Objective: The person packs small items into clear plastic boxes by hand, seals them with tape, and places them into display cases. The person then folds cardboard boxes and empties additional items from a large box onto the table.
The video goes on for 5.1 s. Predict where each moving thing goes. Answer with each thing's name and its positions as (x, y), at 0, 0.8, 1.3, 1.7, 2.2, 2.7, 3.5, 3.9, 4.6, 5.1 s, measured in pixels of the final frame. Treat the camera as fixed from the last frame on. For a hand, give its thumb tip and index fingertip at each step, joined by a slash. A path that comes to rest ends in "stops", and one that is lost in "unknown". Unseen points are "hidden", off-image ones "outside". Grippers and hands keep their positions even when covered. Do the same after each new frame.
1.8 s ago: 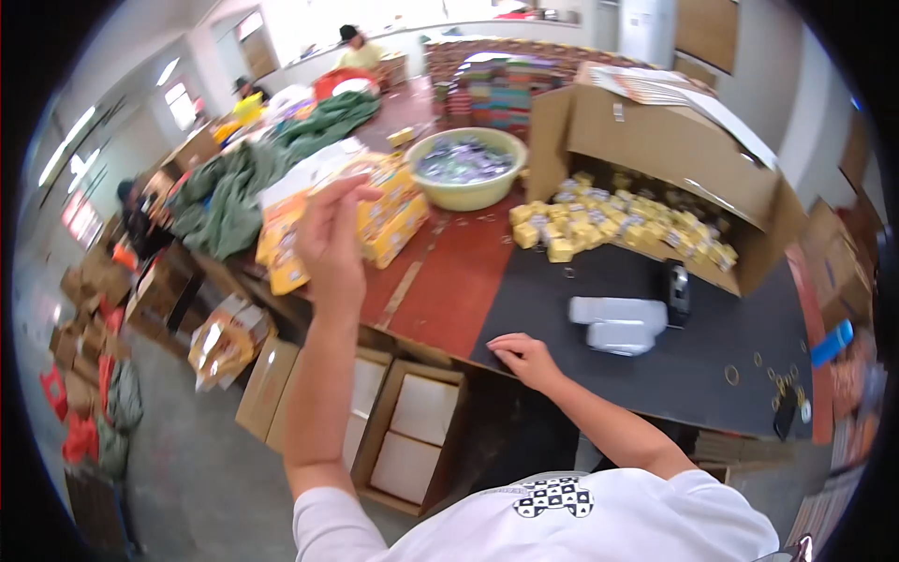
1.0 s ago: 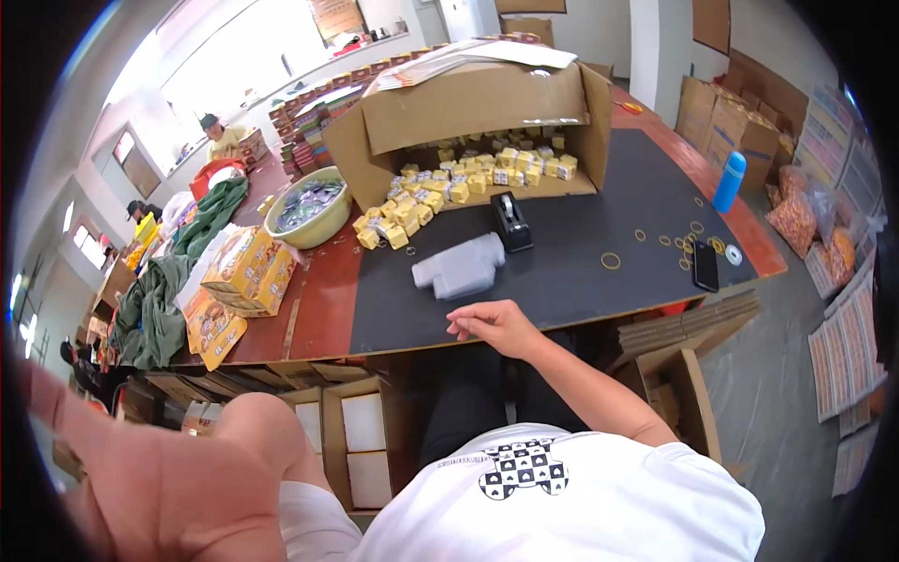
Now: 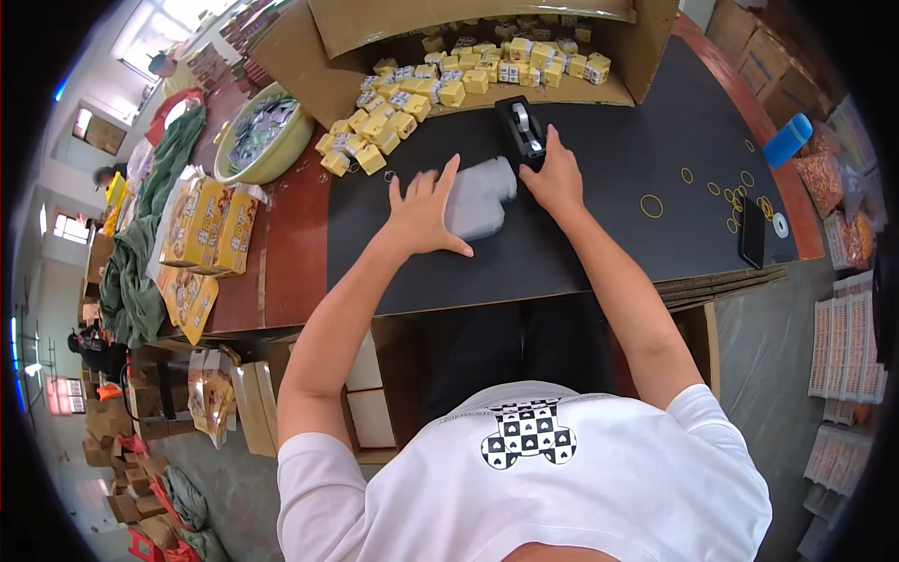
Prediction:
stack of flat clear plastic boxes: (472, 198) (456, 205) (449, 206) (381, 213) (350, 216) stops
black tape dispenser: (521, 133) (581, 136) stops
stack of flat printed display cartons: outside outside outside outside outside outside outside outside outside (261, 10)
left hand: (462, 249)/(451, 165) (448, 237)/(375, 181) (463, 243)/(395, 217) (374, 229)/(339, 226) (341, 237)/(312, 226) (335, 246)/(313, 234) (320, 68)/(278, 49) (317, 50)/(279, 28) outside (272, 28)/(275, 20)
right hand: (529, 169)/(553, 130) (496, 151)/(512, 154) (479, 178)/(495, 167) (408, 199)/(429, 182) (314, 171)/(304, 156) (360, 172)/(351, 162) outside outside (558, 41)/(508, 7) (463, 190)/(361, 149)

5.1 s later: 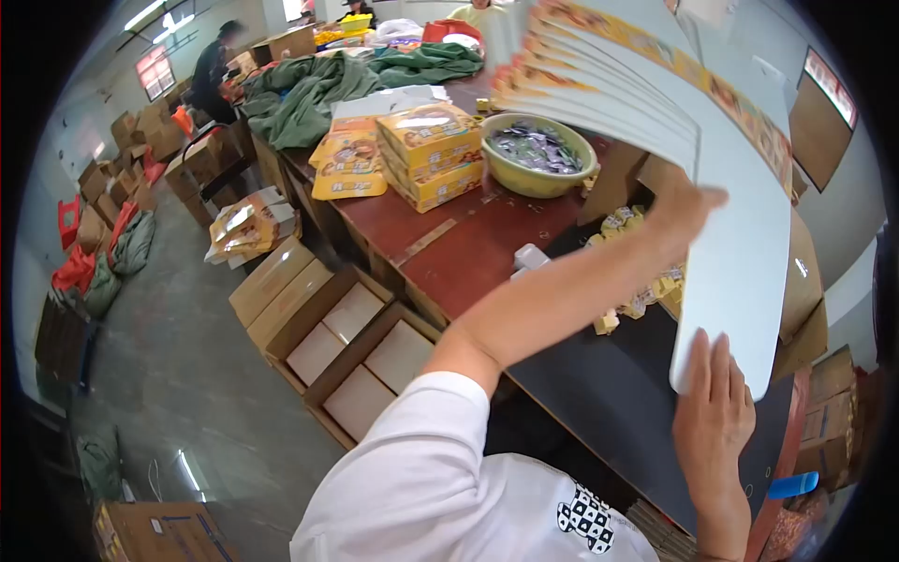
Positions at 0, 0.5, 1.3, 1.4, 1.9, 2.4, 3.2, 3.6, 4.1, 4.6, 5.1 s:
stack of flat printed display cartons: (702, 155) (335, 172) (283, 164) (297, 138) (348, 154) stops
large cardboard box: (780, 281) (780, 281) (780, 281) (780, 281) (780, 281) (780, 281) (771, 258) (783, 255) (753, 229) (749, 235) (760, 238)
left hand: (720, 203)/(709, 181) (305, 164)/(320, 171) (278, 168)/(279, 167) (296, 139)/(297, 128) (346, 157)/(341, 144) (402, 210)/(387, 170) (641, 154)/(625, 114) (690, 153)/(686, 101) (690, 122)/(669, 106) (674, 136)/(660, 123) (664, 131)/(672, 117)
right hand: (696, 387)/(704, 333) (557, 333)/(558, 291) (415, 324)/(414, 274) (409, 323)/(411, 272) (404, 317)/(413, 272) (421, 293)/(418, 281) (789, 319)/(783, 315) (832, 280)/(824, 277) (816, 280)/(824, 289) (818, 285)/(824, 279) (828, 310)/(832, 305)

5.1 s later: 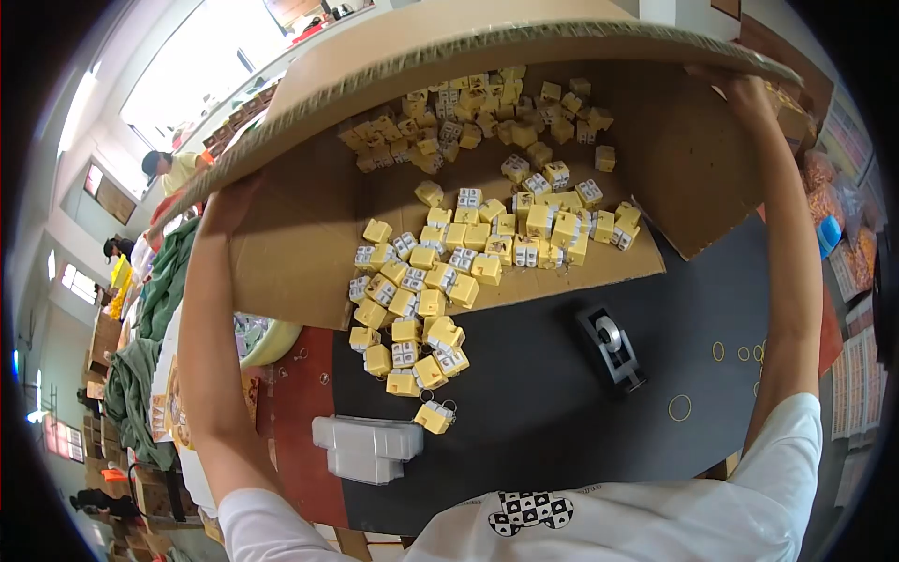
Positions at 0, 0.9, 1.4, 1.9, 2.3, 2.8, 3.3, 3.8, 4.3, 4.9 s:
large cardboard box: (485, 126) (504, 166) (498, 149) (476, 169) (484, 180) stops
pile of yellow keychains: (471, 225) (471, 225) (471, 225) (471, 225) (471, 225) (471, 225) (471, 225) (486, 289) (513, 294) (518, 347)
yellow cube keychain: hidden hidden (303, 357) (303, 357) (305, 356) (327, 320) hidden hidden hidden hidden
yellow cube keychain: hidden (561, 504) (561, 504) (561, 504) (561, 504) (561, 504) (561, 504) (561, 504) (561, 504) (566, 476)
left hand: (269, 170)/(266, 137) (248, 204)/(240, 164) (267, 150)/(266, 134) (251, 258)/(248, 240) (296, 373)/(296, 345) (331, 342)/(320, 322) (384, 395)/(354, 336) (389, 372)/(359, 331) (433, 386)/(405, 340) (555, 496)/(568, 488)
right hand: (694, 67)/(692, 53) (736, 94)/(713, 78) (697, 64)/(687, 62) (737, 169)/(730, 136) (715, 367)/(718, 351) (684, 414)/(686, 378) (602, 447)/(605, 393) (533, 445)/(504, 405) (500, 369)/(509, 301) (677, 386)/(678, 365)

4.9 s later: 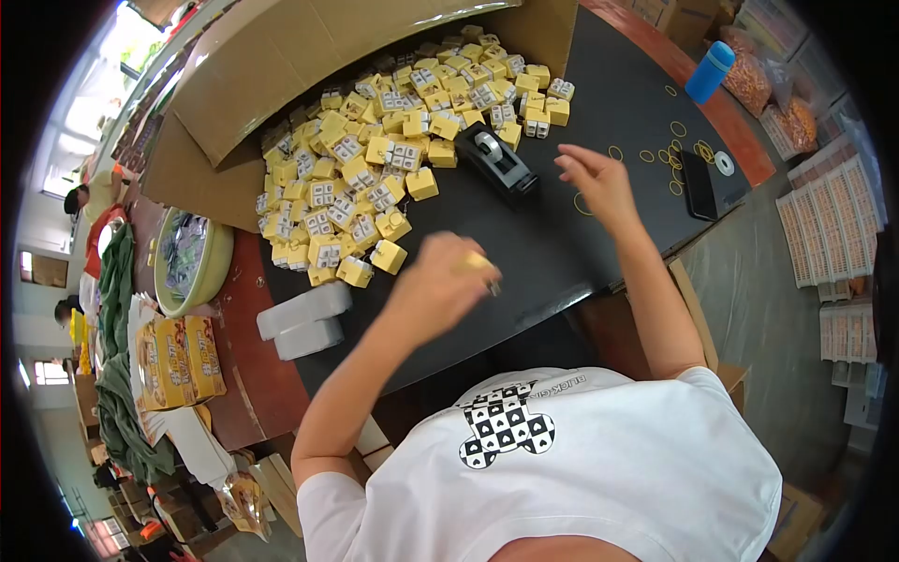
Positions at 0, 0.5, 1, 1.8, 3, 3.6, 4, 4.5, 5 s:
black tape dispenser: (496, 160) (490, 164) (470, 158) (469, 172) stops
pile of yellow keychains: (386, 148) (392, 138) (409, 134) (385, 143) (384, 157) (383, 156) (389, 170) (364, 178) (342, 177)
left hand: (476, 289)/(486, 276) (383, 263)/(366, 227) (409, 355)/(397, 330) (396, 376)/(377, 356) (262, 196)/(255, 195) (293, 163)/(273, 145) (304, 174)/(284, 163) (278, 172)/(267, 161) (295, 377)/(266, 321)
right hand: (562, 161)/(561, 149) (503, 199)/(523, 163) (474, 198)/(500, 160) (511, 93)/(528, 86) (444, 60)/(449, 54) (368, 74)/(379, 68) (416, 25)/(422, 8) (342, 111)/(330, 99) (345, 301)/(320, 279)

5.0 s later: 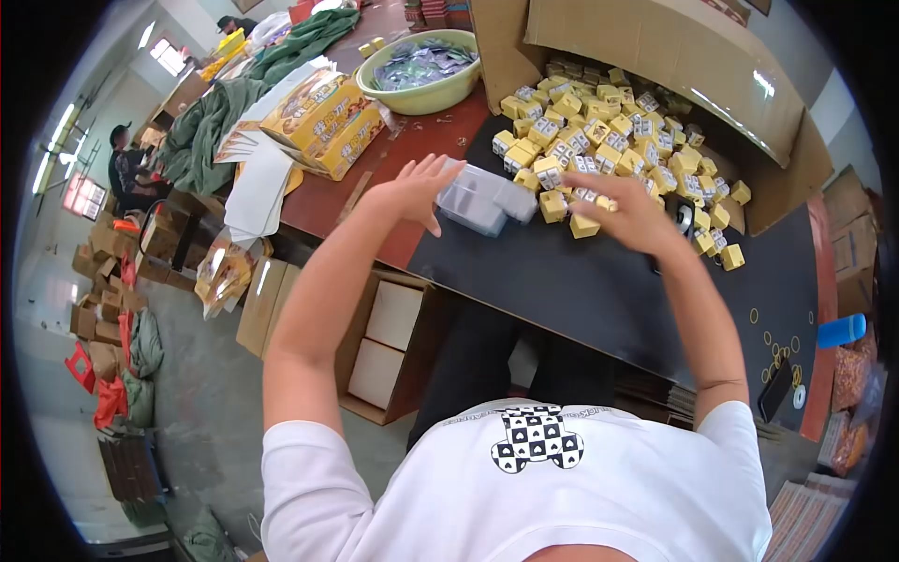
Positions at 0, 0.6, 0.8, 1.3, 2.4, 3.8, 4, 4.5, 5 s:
stack of flat clear plastic boxes: (482, 197) (475, 197) (476, 194) (469, 193) (446, 134) (464, 119) (461, 122) stops
left hand: (431, 223)/(456, 166) (460, 218)/(470, 212) (457, 211)/(474, 208) (457, 212)/(462, 209) (438, 133)/(439, 140) (474, 109)/(437, 147) (465, 112)/(427, 154) (441, 134)/(401, 145) (311, 366)/(282, 355)
right hand: (579, 209)/(570, 180) (467, 201)/(491, 181) (468, 197)/(493, 182) (461, 201)/(482, 186) (485, 267)/(477, 251) (489, 266)/(482, 259) stops

